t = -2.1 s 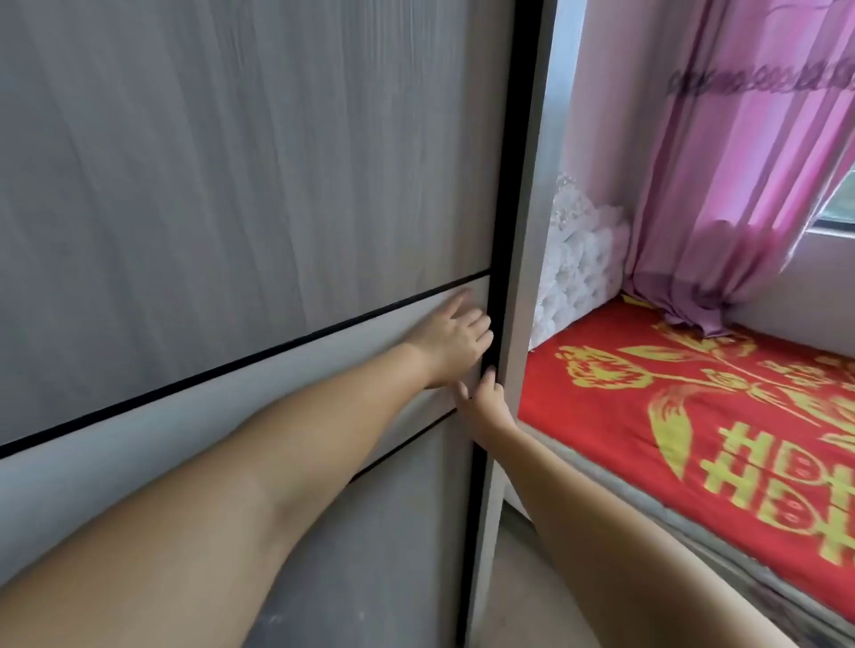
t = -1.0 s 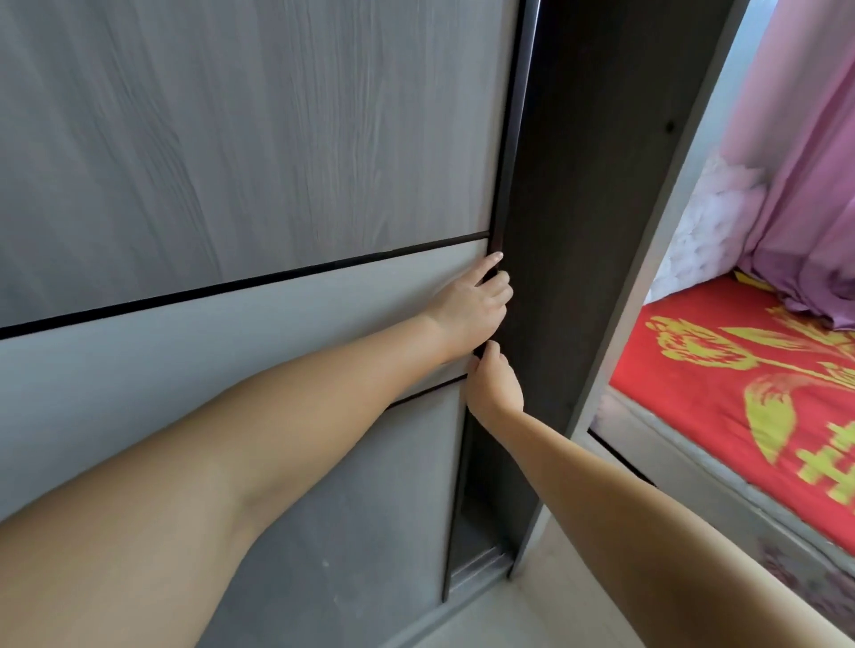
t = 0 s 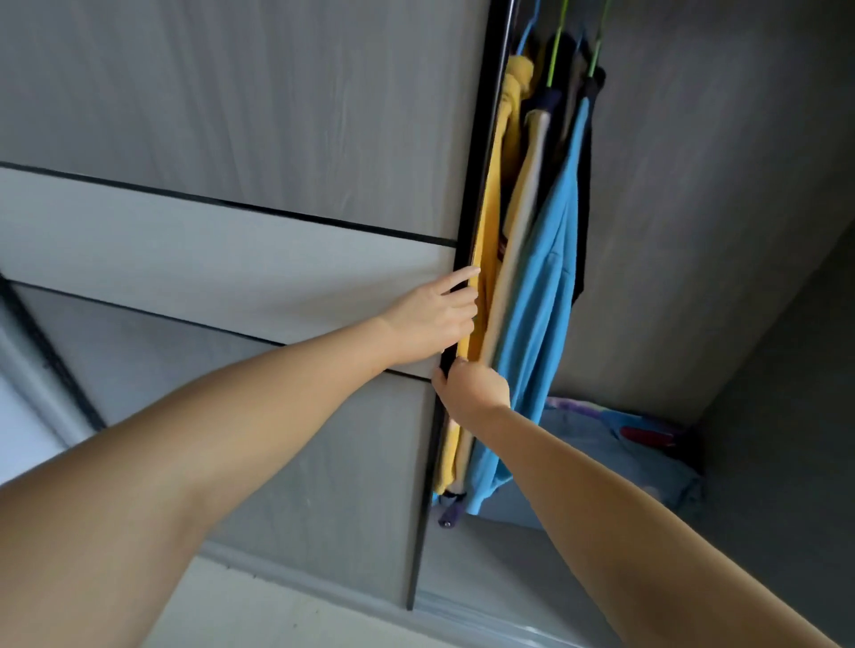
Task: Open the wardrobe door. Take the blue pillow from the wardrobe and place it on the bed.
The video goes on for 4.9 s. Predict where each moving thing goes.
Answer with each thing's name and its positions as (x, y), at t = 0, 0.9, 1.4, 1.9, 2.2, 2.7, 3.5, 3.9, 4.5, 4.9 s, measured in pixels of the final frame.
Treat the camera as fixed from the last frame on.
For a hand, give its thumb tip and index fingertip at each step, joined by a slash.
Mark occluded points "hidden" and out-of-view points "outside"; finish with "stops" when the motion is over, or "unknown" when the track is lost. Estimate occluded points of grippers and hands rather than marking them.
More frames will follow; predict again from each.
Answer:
gray sliding wardrobe door: (240, 274) (412, 563) (412, 563) (412, 563) (412, 563) (412, 563) (412, 563) (412, 563) hidden hidden
blue pillow: (601, 461) (601, 461) (601, 461) (601, 461) (601, 461) (569, 469) (593, 488) (642, 520) outside outside
left hand: (439, 323)/(441, 325) (505, 441)/(516, 415) (597, 489)/(593, 466) (583, 451)/(578, 436) (554, 456)/(556, 428) (545, 476)/(540, 443) (554, 444)/(549, 448) (613, 456)/(606, 458) outside outside
right hand: (440, 362)/(458, 379) (565, 451)/(578, 455) (663, 503)/(673, 504) (622, 456)/(632, 448) (594, 465)/(599, 444) (591, 478)/(598, 448) (633, 490)/(631, 492) (682, 536)/(694, 539) outside unknown

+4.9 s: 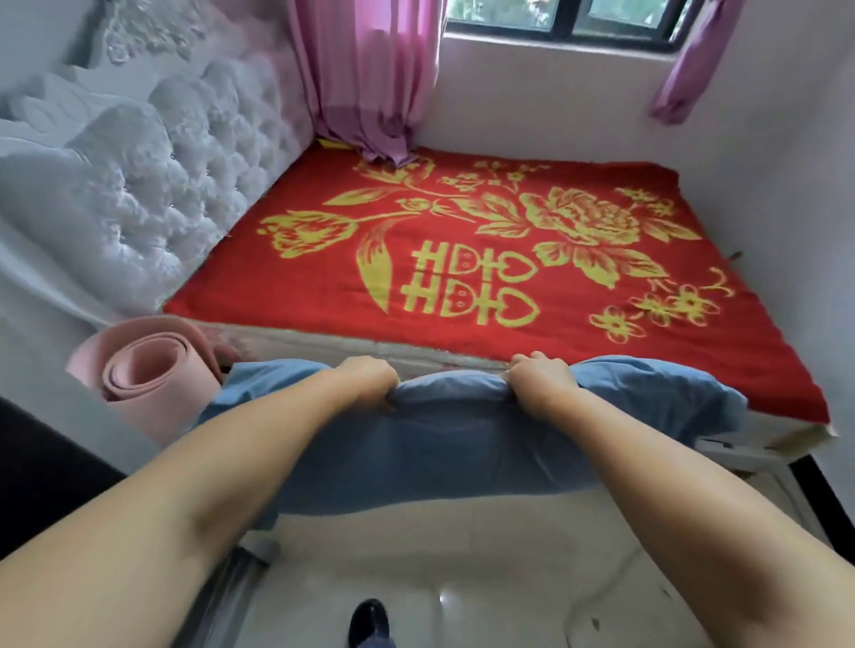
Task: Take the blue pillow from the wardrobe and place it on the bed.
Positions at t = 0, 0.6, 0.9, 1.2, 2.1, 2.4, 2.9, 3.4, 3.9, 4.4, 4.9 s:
blue pillow: (454, 438) (474, 293) (467, 244) (448, 224) (459, 149) (454, 143) (408, 142) (410, 131) (389, 124) (349, 113) (346, 141)
left hand: (387, 406)/(386, 405) (433, 238)/(427, 240) (427, 199)/(424, 204) (414, 176)/(409, 180) (436, 106)/(433, 112) (430, 96)/(427, 102) (381, 95)/(377, 99) (379, 86)/(376, 91) (365, 94)/(357, 99) (322, 78)/(313, 82) (310, 106)/(305, 115)
right hand: (521, 382)/(506, 381) (531, 243)/(523, 245) (513, 191)/(504, 194) (488, 166)/(482, 170) (490, 102)/(485, 105) (483, 94)/(478, 97) (429, 93)/(430, 94) (424, 79)/(422, 82) (394, 66)/(391, 71) (353, 58)/(353, 61) (325, 90)/(322, 92)

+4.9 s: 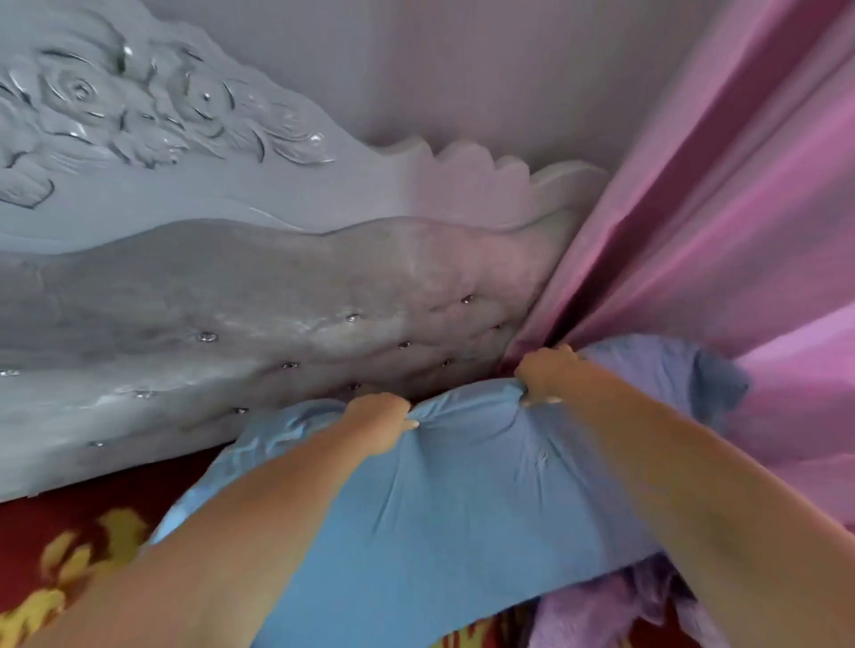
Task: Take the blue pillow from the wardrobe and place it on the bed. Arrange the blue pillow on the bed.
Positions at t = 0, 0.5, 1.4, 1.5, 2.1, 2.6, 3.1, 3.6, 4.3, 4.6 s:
left hand: (416, 413)/(396, 413) (371, 475)/(355, 447) (360, 475)/(334, 448) (373, 452)/(358, 420) (67, 355)/(95, 308) (388, 418)/(403, 363) outside/(821, 572) (350, 553)/(341, 453) outside outside
right hand: (520, 393)/(521, 379) (472, 437)/(475, 411) (479, 477)/(480, 459) (465, 446)/(468, 445) (268, 360)/(291, 333) (595, 472)/(604, 438) outside (587, 575)/(590, 536) outside outside

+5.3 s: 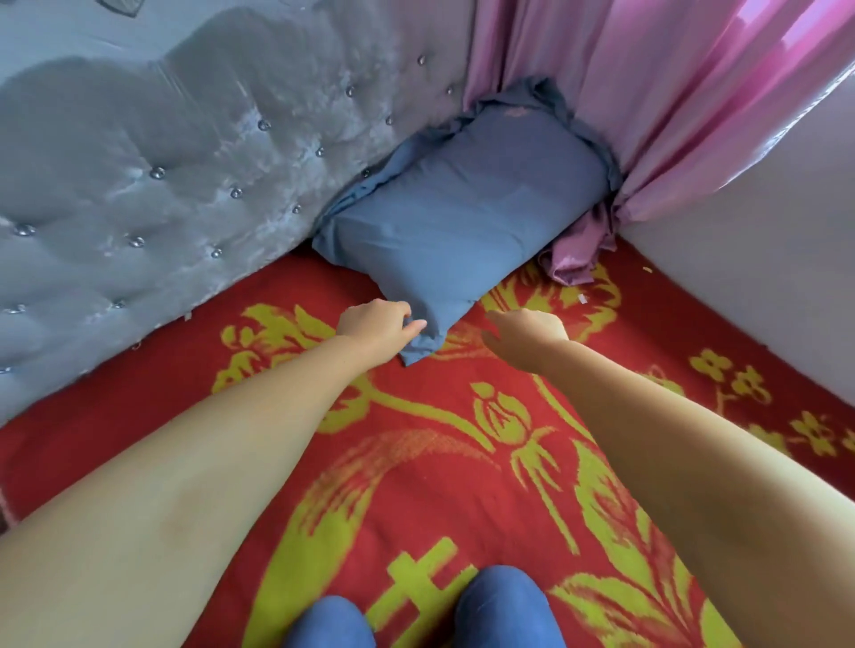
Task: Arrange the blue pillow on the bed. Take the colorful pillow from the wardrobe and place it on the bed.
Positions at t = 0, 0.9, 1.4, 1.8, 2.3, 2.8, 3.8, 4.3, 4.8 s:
left hand: (421, 315)/(404, 318) (533, 480)/(498, 465) (474, 590)/(450, 538) outside outside outside unknown
right hand: (489, 325)/(492, 317) (619, 523)/(618, 500) (571, 615)/(572, 576) outside outside outside unknown

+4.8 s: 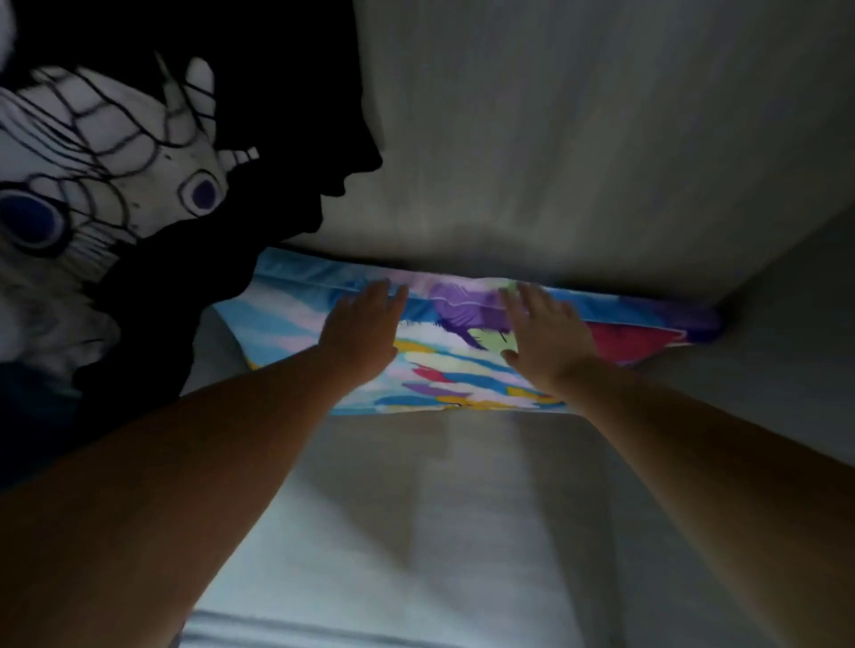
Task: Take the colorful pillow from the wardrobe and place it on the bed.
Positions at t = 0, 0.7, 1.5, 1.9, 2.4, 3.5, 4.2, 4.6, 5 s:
colorful feather-print pillow: (454, 341) (448, 423) outside hidden hidden hidden outside outside outside
left hand: (396, 342)/(403, 277) (383, 383)/(383, 373) (549, 599)/(525, 540) unknown
right hand: (502, 349)/(503, 284) (503, 431)/(524, 417) outside unknown

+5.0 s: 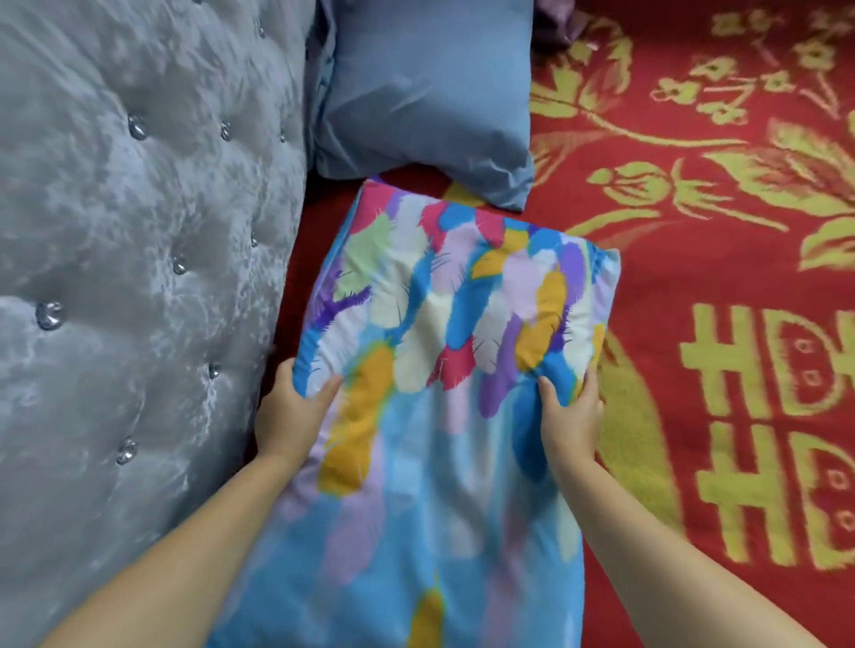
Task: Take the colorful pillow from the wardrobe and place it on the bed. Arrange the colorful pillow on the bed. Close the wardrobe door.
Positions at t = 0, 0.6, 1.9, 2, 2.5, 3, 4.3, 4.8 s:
colorful feather-print pillow: (434, 414) (408, 357) (454, 389) (454, 389) (454, 389) (454, 389) hidden hidden
left hand: (338, 375)/(309, 369) (291, 379)/(275, 397) (610, 481)/(499, 384) (690, 624)/(550, 518) unknown
right hand: (543, 377)/(587, 365) (507, 400)/(535, 391) (795, 392)/(743, 292) outside/(819, 345) unknown

